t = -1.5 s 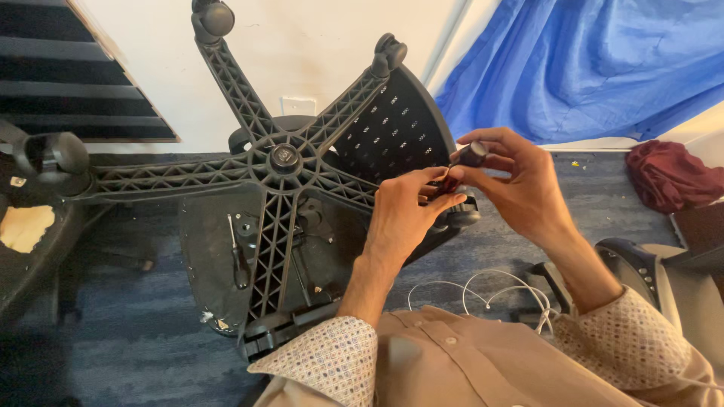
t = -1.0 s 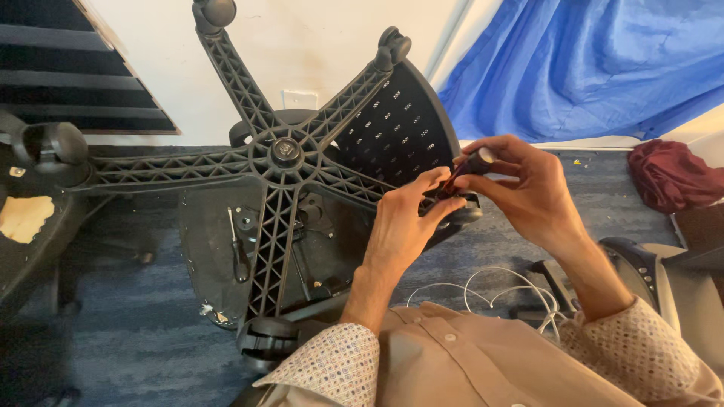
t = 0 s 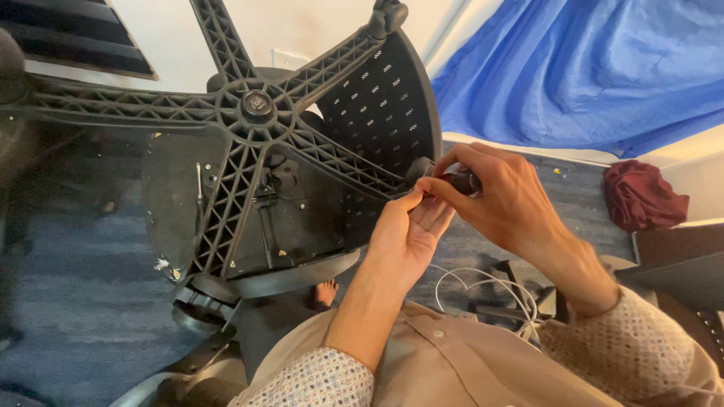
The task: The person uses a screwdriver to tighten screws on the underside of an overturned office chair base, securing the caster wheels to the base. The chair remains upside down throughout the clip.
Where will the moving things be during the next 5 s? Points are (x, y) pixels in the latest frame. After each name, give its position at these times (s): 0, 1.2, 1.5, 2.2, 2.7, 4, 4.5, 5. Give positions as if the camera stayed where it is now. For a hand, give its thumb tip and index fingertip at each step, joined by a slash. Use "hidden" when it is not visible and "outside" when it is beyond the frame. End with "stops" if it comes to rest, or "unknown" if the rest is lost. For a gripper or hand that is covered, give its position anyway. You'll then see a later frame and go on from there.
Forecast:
red and black screwdriver: (450, 183) (455, 179) (442, 178) (443, 157) (453, 157) (444, 141) (443, 146) (444, 137)
left hand: (420, 186)/(431, 181) (431, 185)/(438, 182) (430, 171)/(439, 185) (422, 151)/(434, 170) (462, 178)/(441, 158) (453, 163)/(430, 151) (455, 168)/(433, 143) (447, 160)/(437, 146)
right hand: (426, 185)/(439, 173) (442, 180)/(457, 184) (436, 195)/(435, 171) (451, 164)/(445, 140) (461, 151)/(461, 132) (434, 129)/(465, 104) (432, 131)/(454, 122) (447, 128)/(452, 89)

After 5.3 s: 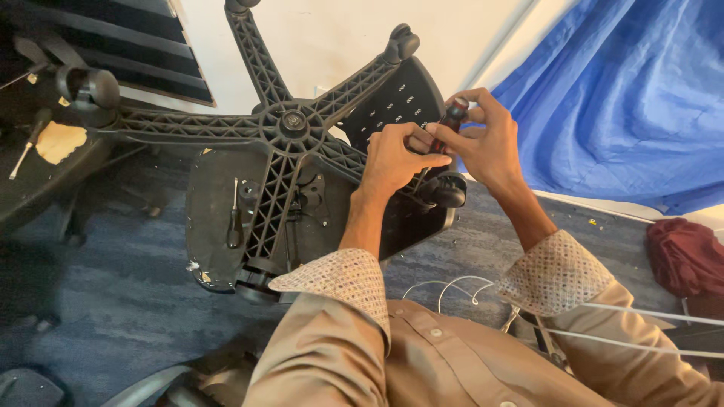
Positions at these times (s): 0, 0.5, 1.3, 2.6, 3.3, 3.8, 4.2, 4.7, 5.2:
red and black screwdriver: (442, 136) (440, 141) (427, 134) (438, 138) (438, 141) (440, 141) (438, 138) (440, 137) (436, 143)
left hand: (448, 160)/(433, 145) (450, 169)/(438, 146) (440, 158)/(423, 141) (437, 160)/(430, 144) (435, 170)/(426, 147) (442, 164)/(432, 138) stops
right hand: (434, 126)/(453, 103) (437, 131)/(455, 108) (427, 135)/(441, 102) (440, 137)/(441, 109) (443, 140)/(448, 106) (442, 134)/(439, 110) (436, 126)/(439, 101) (434, 126)/(449, 102) (431, 133)/(448, 108)

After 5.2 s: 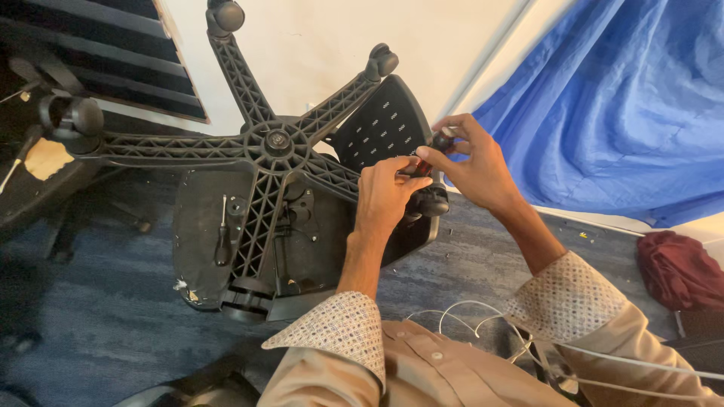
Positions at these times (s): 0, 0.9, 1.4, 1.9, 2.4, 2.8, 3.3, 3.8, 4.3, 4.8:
right hand: (422, 152)/(439, 128) (418, 155)/(441, 154) (429, 161)/(446, 137) (434, 154)/(434, 125) (416, 142)/(442, 116) (415, 152)/(450, 142) (423, 164)/(433, 140) (427, 152)/(423, 125) (415, 143)/(424, 124) (419, 155)/(439, 154)

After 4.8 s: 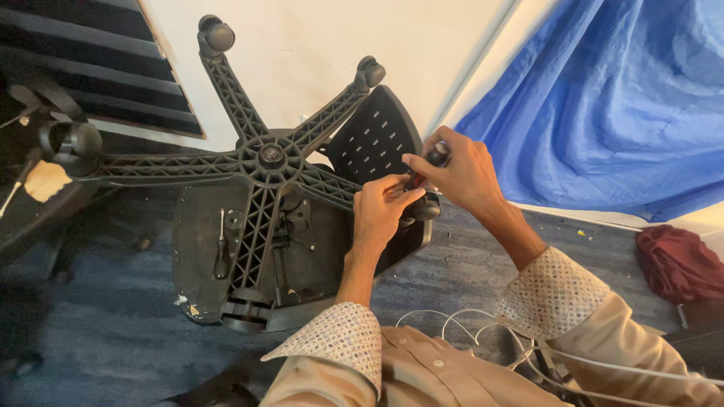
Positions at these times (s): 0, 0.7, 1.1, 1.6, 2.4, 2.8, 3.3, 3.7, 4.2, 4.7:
red and black screwdriver: (419, 175) (419, 198) (421, 195) (424, 185) (433, 171) (436, 164) (435, 163) (432, 167) (437, 167) (443, 165)
left hand: (419, 193)/(406, 177) (397, 201)/(422, 205) (404, 185)/(413, 195) (412, 184)/(421, 186) (426, 161)/(436, 177) (423, 169)/(434, 168) (419, 171)/(433, 173) (420, 164)/(430, 180) (429, 164)/(436, 177) (429, 164)/(438, 168)
right hand: (409, 160)/(429, 159) (413, 179)/(435, 196) (418, 199)/(428, 192) (414, 181)/(425, 176) (423, 168)/(451, 178) (427, 160)/(450, 172) (430, 172)/(433, 168) (424, 181)/(429, 168) (428, 156)/(441, 161) (431, 146)/(457, 170)

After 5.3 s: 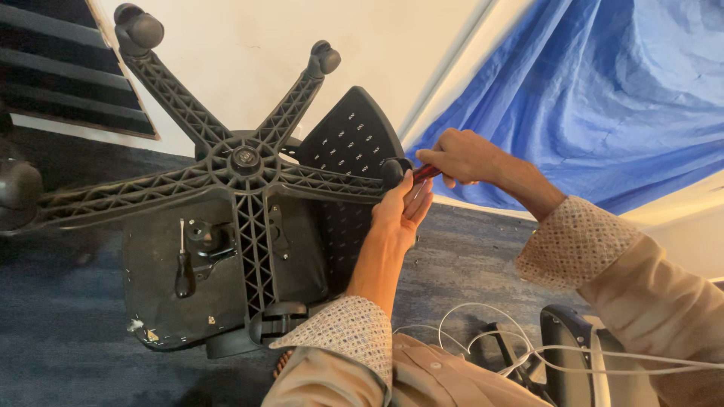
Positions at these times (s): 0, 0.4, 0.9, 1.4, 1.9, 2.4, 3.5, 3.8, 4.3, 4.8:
left hand: (410, 173)/(417, 177) (409, 172)/(420, 176) (405, 165)/(419, 176) (406, 163)/(415, 179) (408, 161)/(418, 173) (405, 165)/(415, 169) (406, 167)/(415, 166) (410, 159)/(414, 168) (407, 163)/(413, 162) (411, 162)/(420, 161)
right hand: (420, 157)/(439, 181) (429, 162)/(434, 173) (427, 176)/(425, 166) (417, 176)/(418, 164) (415, 147)/(428, 166) (418, 153)/(437, 176) (417, 167)/(426, 165) (416, 155)/(423, 152) (416, 149)/(442, 174) (421, 152)/(441, 166)

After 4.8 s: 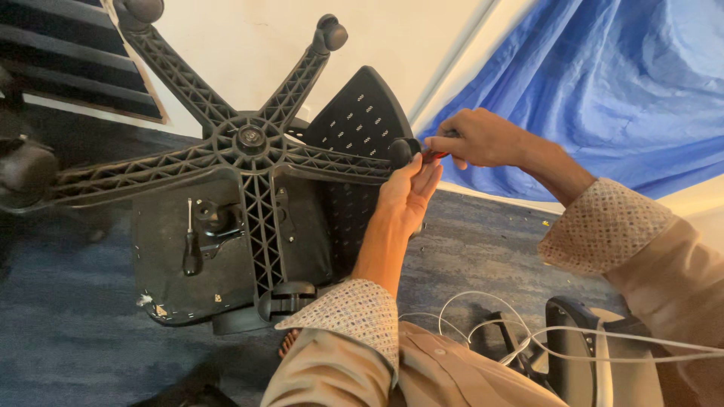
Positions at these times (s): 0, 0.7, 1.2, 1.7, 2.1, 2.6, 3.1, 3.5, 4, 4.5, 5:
red and black screwdriver: (436, 153) (435, 158) (435, 154) (432, 161) (429, 154) (429, 152) (428, 153) (429, 154) (434, 124) (413, 142) (413, 132)
left hand: (418, 153)/(427, 151) (418, 156)/(423, 157) (420, 159)/(427, 161) (414, 161)/(425, 161) (410, 150)/(425, 163) (412, 149)/(422, 165) (413, 151)/(420, 162) (411, 149)/(421, 154) (367, 131)/(375, 141) (424, 161)/(405, 142) (428, 146)/(406, 125)
right hand: (428, 142)/(449, 157) (429, 141)/(455, 162) (436, 166)/(433, 154) (422, 140)/(470, 172) (427, 161)/(439, 157) (424, 164)/(429, 147) (420, 141)/(436, 159) (420, 137)/(438, 162) (445, 105)/(456, 114) (409, 128)/(428, 139) (418, 118)/(427, 101)

